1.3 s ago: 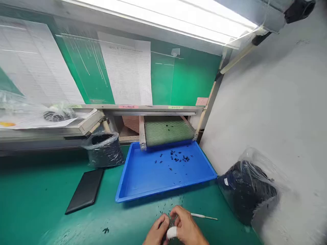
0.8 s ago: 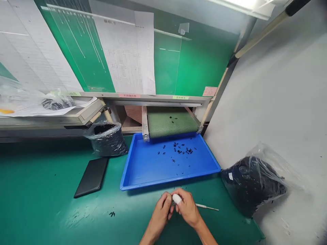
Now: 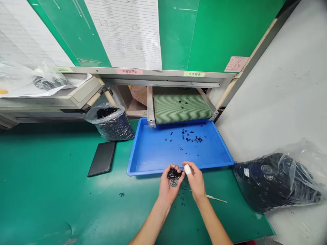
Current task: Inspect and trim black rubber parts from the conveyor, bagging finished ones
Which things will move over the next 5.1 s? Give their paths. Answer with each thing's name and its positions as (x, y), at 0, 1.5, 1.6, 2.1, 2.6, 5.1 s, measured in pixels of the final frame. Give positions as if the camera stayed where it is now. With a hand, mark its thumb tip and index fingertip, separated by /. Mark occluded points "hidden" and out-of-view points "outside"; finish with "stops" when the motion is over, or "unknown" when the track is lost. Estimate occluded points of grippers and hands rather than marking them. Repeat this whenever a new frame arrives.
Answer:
handful of black rubber parts: (174, 176) (188, 192) (188, 192) (189, 192) (189, 189) (109, 110)
left hand: (172, 166)/(174, 167) (187, 180)/(189, 176) (185, 184)/(189, 182) (186, 186)/(190, 183) (184, 178)/(185, 177) (111, 109)/(113, 108)
right hand: (186, 166)/(183, 164) (193, 182)/(189, 177) (192, 182)/(189, 176) (193, 180)/(189, 173) (194, 177)/(189, 173) unknown

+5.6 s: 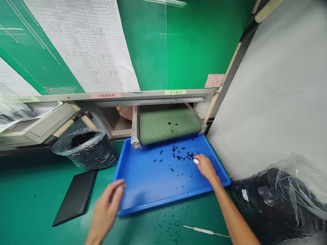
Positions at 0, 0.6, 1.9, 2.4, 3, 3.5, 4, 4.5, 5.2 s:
slim metal trimming tool: (205, 231) (205, 231) (194, 243) (191, 244) (190, 241) outside (199, 228) (206, 229) (206, 229)
small black rubber part: (192, 156) (185, 171) outside outside outside outside (158, 233) hidden hidden
left hand: (123, 189)/(123, 182) (164, 211)/(168, 208) outside/(161, 236) outside/(160, 242) (150, 244)/(159, 240) (154, 244)/outside (160, 227)/(164, 224) (162, 235)/(161, 235) (162, 208)/(167, 208)
right hand: (200, 162)/(193, 158) (187, 173)/(183, 171) outside/(173, 239) outside/(163, 244) outside/(162, 243) outside/(164, 240) (192, 226)/(184, 219) (190, 172)/(183, 167) (176, 192)/(172, 191)

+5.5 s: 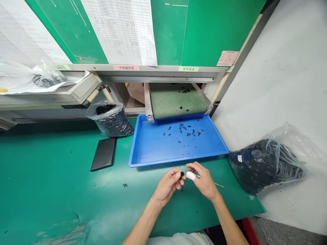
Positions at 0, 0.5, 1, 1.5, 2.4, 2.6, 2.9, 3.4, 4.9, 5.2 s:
slim metal trimming tool: (211, 181) (207, 185) (201, 191) (198, 186) (190, 172) (188, 169) (188, 169) (188, 169) (207, 187) (201, 186)
small black rubber part: (182, 174) (178, 182) (176, 182) (176, 183) (171, 175) (170, 176) (168, 174) hidden hidden hidden
small black rubber part: hidden hidden hidden hidden (166, 141) (166, 141) (166, 141) (172, 160) (177, 181) (178, 179)
left hand: (180, 172)/(182, 175) (176, 179)/(179, 179) (174, 180)/(179, 179) (174, 179)/(177, 181) (171, 173)/(171, 173) (170, 173)/(170, 174) (166, 171)/(169, 173) (170, 165)/(172, 162) (176, 178)/(179, 177) (177, 178)/(180, 176)
right hand: (192, 175)/(186, 169) (205, 185)/(197, 182) (195, 190)/(181, 182) (192, 187)/(179, 183) (201, 177)/(194, 172) (187, 156)/(182, 152) (170, 143)/(166, 143) (174, 159)/(173, 159) (205, 185)/(198, 184) (196, 185)/(187, 181)

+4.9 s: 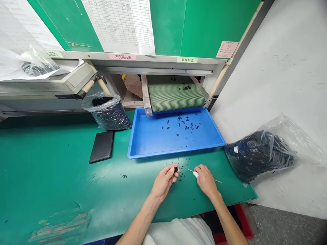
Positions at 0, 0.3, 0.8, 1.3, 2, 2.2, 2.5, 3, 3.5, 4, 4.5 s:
slim metal trimming tool: (204, 176) (199, 174) (198, 176) (195, 179) (198, 173) (203, 172) (202, 176) (202, 176) (202, 176) (201, 176) (199, 180)
small black rubber part: (176, 169) (176, 168) (176, 168) (174, 168) (170, 165) (168, 166) hidden hidden hidden hidden hidden
small black rubber part: (188, 119) (188, 119) (188, 119) (188, 119) (188, 119) (188, 119) (188, 119) (186, 116) (181, 168) (176, 176) (176, 175)
left hand: (175, 167)/(178, 167) (175, 167)/(178, 166) (175, 167)/(177, 167) (174, 167)/(174, 166) (170, 165)/(169, 164) (168, 166)/(167, 164) (167, 165)/(168, 164) (165, 163)/(169, 165) (179, 165)/(183, 167) (175, 172)/(178, 174) (175, 170)/(178, 173)
right hand: (202, 174)/(196, 174) (194, 174)/(185, 171) (188, 176)/(179, 172) (184, 174)/(177, 173) (192, 169)/(186, 167) (197, 166)/(191, 164) (197, 128)/(192, 127) (187, 120)/(186, 118) (183, 170)/(181, 170) (196, 173)/(191, 174) (188, 180)/(180, 177)

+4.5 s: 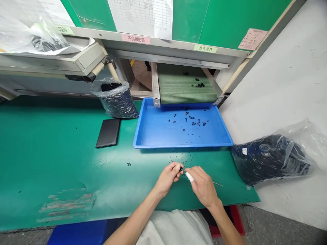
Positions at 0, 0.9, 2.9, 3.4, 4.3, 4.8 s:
slim metal trimming tool: (203, 177) (190, 175) hidden hidden hidden (203, 174)
small black rubber part: hidden hidden (200, 89) (205, 86) (181, 163) (180, 165)
left hand: (181, 165)/(183, 168) (177, 163)/(178, 162) unknown
right hand: (193, 175)/(184, 171) (183, 170)/(177, 164) (206, 86)/(204, 84) (208, 88)/(205, 87) (195, 170)/(187, 160) (195, 174)/(184, 166)

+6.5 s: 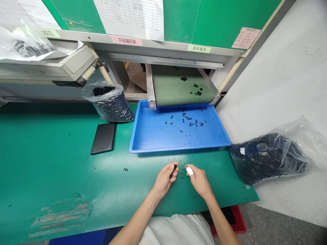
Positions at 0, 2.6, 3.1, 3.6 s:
small black rubber part: hidden (201, 82) (204, 88) (209, 119)
left hand: (174, 164)/(178, 164) (149, 89)/(151, 87) (205, 91)/(205, 91) (205, 121)/(203, 119)

